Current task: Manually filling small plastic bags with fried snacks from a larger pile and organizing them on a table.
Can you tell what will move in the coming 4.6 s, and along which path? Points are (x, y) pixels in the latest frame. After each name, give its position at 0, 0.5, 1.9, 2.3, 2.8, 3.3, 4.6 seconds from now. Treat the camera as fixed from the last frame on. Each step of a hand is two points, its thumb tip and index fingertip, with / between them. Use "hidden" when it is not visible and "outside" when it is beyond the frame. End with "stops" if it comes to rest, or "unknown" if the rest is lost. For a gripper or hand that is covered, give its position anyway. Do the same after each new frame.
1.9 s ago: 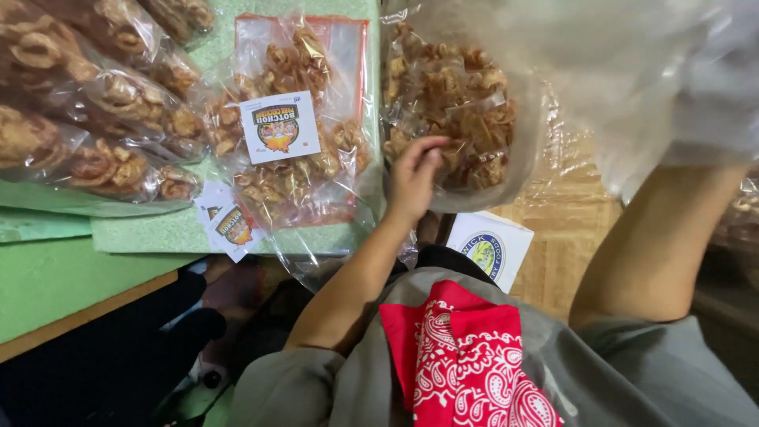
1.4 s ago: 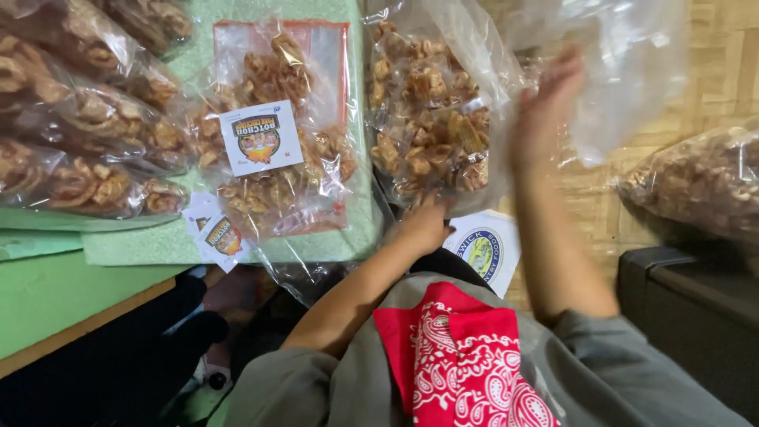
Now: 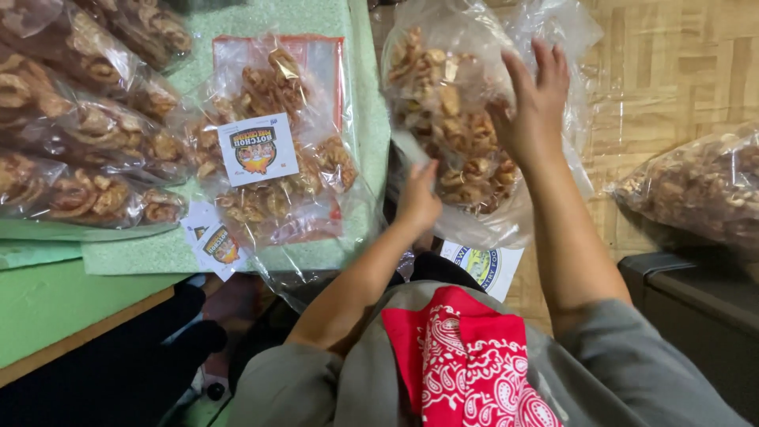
large clear sack of snack packets: (463, 125) (487, 119) (474, 129) (474, 121) stops
bunch of small snack packets: hidden hidden (452, 173) (450, 164) (396, 132) (424, 158) (422, 141)
left hand: (431, 197)/(438, 161) (398, 188)/(403, 175) (414, 224)/(389, 193) (451, 200)/(416, 130) (390, 138)/(370, 125) (409, 147)/(411, 144) (421, 153)/(404, 120)
right hand: (487, 108)/(506, 58) (610, 51)/(608, 54) (439, 171)/(424, 140) (466, 168)/(466, 155) (431, 151)/(423, 140) (478, 126)/(459, 108) (507, 178)/(479, 73)

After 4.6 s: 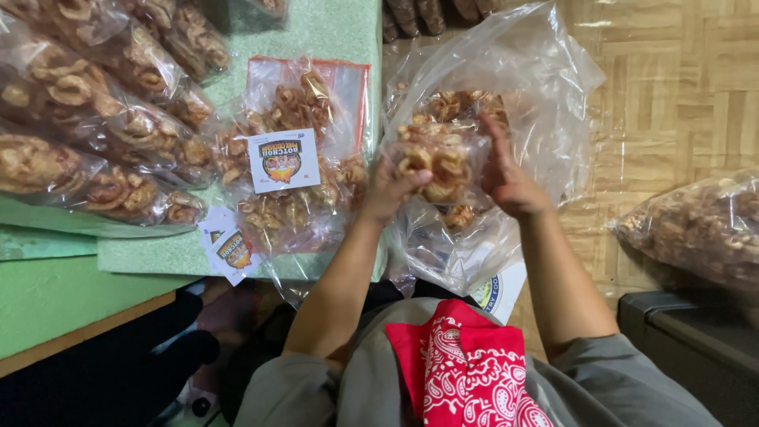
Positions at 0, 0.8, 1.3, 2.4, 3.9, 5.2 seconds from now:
clear snack bag with logo label: (291, 168) (291, 168) (291, 168) (287, 158) (292, 166) (301, 188)
bunch of small snack packets: (436, 166) (415, 193) (425, 210) (405, 289) (385, 312) (353, 231)
left hand: (435, 177)/(421, 146) (423, 234)/(391, 182) (427, 258)/(401, 188) (365, 274)/(346, 217) (334, 269)/(337, 275) (303, 314)/(336, 302)
right hand: (513, 205)/(491, 109) (430, 228)/(438, 171) (436, 241)/(446, 187) (426, 317)/(431, 276) (415, 326)/(405, 290) (330, 265)/(355, 237)

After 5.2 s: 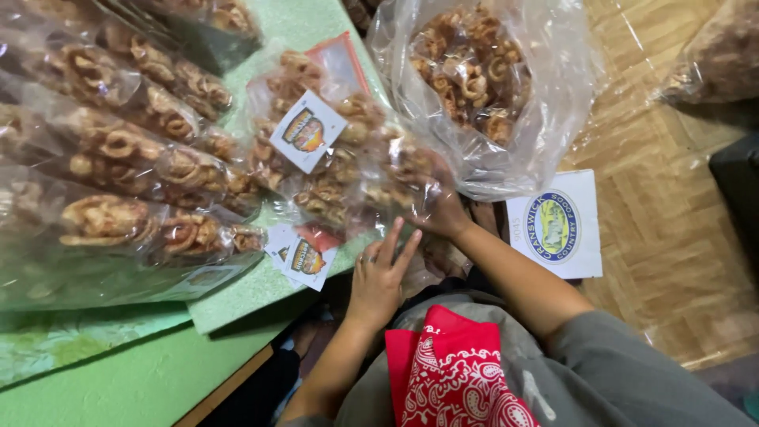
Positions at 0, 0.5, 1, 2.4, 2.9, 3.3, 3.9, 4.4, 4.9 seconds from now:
clear snack bag with logo label: (338, 154) (326, 145) (307, 127) stops
bunch of small snack packets: (403, 172) (376, 158) (353, 147) (365, 154) stops
bunch of small snack packets: hidden hidden hidden (488, 100) (503, 65) (493, 33) (457, 52) (431, 64) (460, 71)
left hand: (393, 267)/(420, 235) (379, 272)/(398, 248) (333, 249)/(344, 212) (462, 68)/(470, 56) (491, 88)/(473, 77) (464, 86)/(459, 83) (455, 62)/(440, 58) (432, 61)/(421, 62) (461, 48)/(450, 49)
right hand: (396, 220)/(407, 176) (384, 194)/(396, 162) (351, 184)/(378, 149) (496, 130)/(491, 115) (522, 70)/(512, 58) outside/(580, 8) (564, 6)/(524, 23) (472, 96)/(457, 79) (480, 51)/(484, 40)

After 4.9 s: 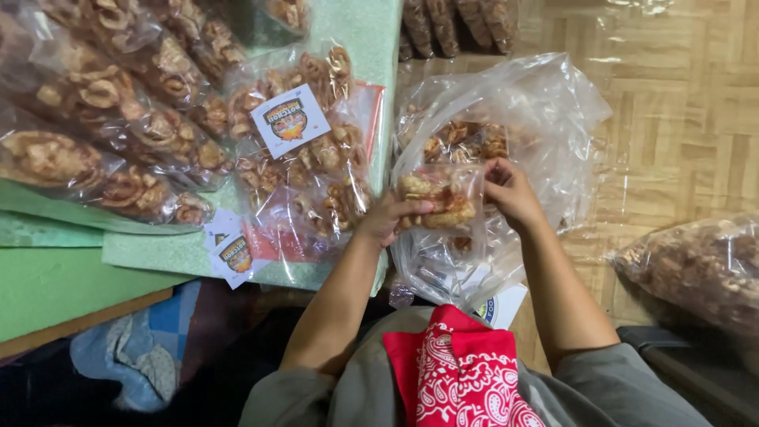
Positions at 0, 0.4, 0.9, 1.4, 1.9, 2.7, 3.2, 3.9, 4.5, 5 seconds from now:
clear snack bag with logo label: (302, 152) (302, 152) (302, 152) (302, 152) (306, 167) (300, 172) (291, 173) (301, 167) stops
bunch of small snack packets: (441, 197) (442, 198) (372, 209) (308, 237) (322, 275) (326, 313) (328, 282) (315, 241) (281, 229) (278, 220)
left hand: (440, 200)/(435, 190) (443, 207)/(436, 182) (385, 249)/(364, 188) (215, 283)/(221, 248) (277, 272)/(280, 263) (274, 265)/(275, 265) (261, 261)/(265, 251) (283, 270)/(282, 253) (275, 278)/(249, 243) (271, 278)/(254, 240)
right hand: (472, 181)/(480, 173) (487, 200)/(479, 144) (385, 258)/(382, 182) (325, 263)/(326, 213) (338, 304)/(336, 256) (339, 337)/(334, 293) (348, 298)/(342, 263) (304, 272)/(327, 243) (283, 280)/(308, 230) (275, 265)/(297, 220)

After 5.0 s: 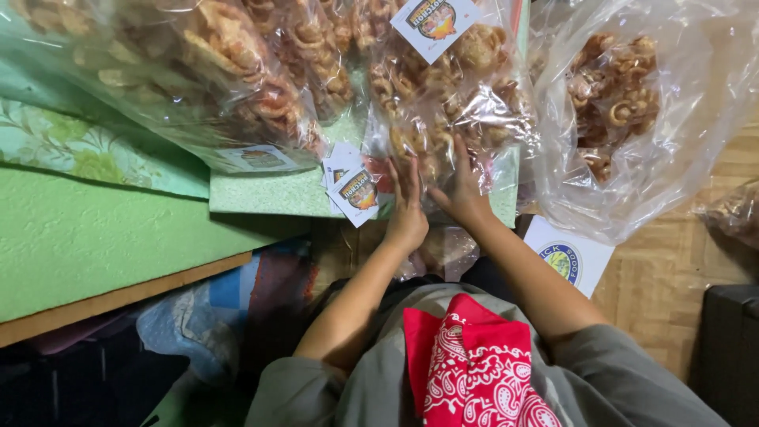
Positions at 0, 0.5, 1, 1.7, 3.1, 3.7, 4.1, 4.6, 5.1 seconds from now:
left hand: (414, 208)/(414, 157) (416, 209)/(423, 162) (414, 214)/(430, 171) (415, 212)/(430, 171) (413, 215)/(430, 171) (413, 214)/(431, 170) (418, 215)/(433, 170) (418, 248)/(414, 206) (424, 257)/(432, 253)
right hand: (422, 192)/(457, 135) (415, 177)/(460, 129) (431, 158)/(455, 120) (422, 182)/(455, 135) (482, 179)/(512, 137) (453, 183)/(463, 142) (456, 207)/(454, 173) (440, 222)/(436, 209) (456, 227)/(451, 210)

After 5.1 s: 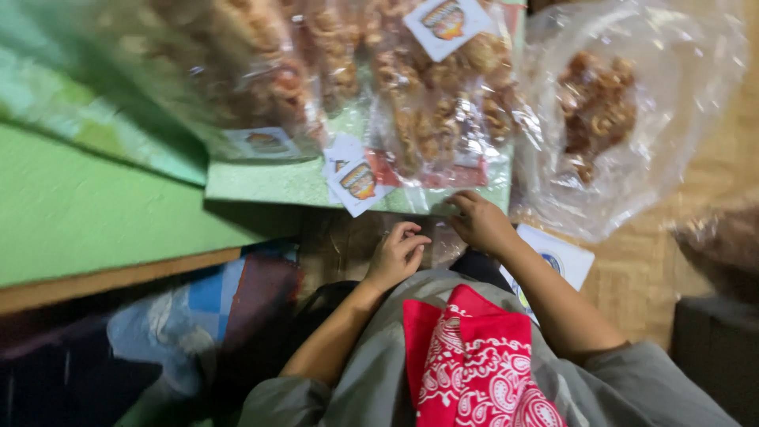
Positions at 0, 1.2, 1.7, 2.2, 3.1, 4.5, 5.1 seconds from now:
clear snack bag with logo label: (445, 89) (445, 89) (445, 89) (445, 89) (438, 87) (439, 101) (432, 100)
pair of small snack packets: hidden (582, 78) (566, 118) (637, 81) (476, 181) (453, 170) (444, 167)
left hand: (422, 246)/(430, 242) (592, 115)/(597, 85) (582, 114)/(585, 86) (645, 142)/(636, 101) (458, 186)/(440, 179) (458, 177)/(394, 181) (418, 193)/(385, 181)
right hand: (453, 219)/(449, 203) (546, 101)/(545, 52) (570, 128)/(568, 109) (650, 100)/(665, 75) (507, 165)/(513, 183) (498, 212)/(505, 185) (479, 186)/(466, 179)

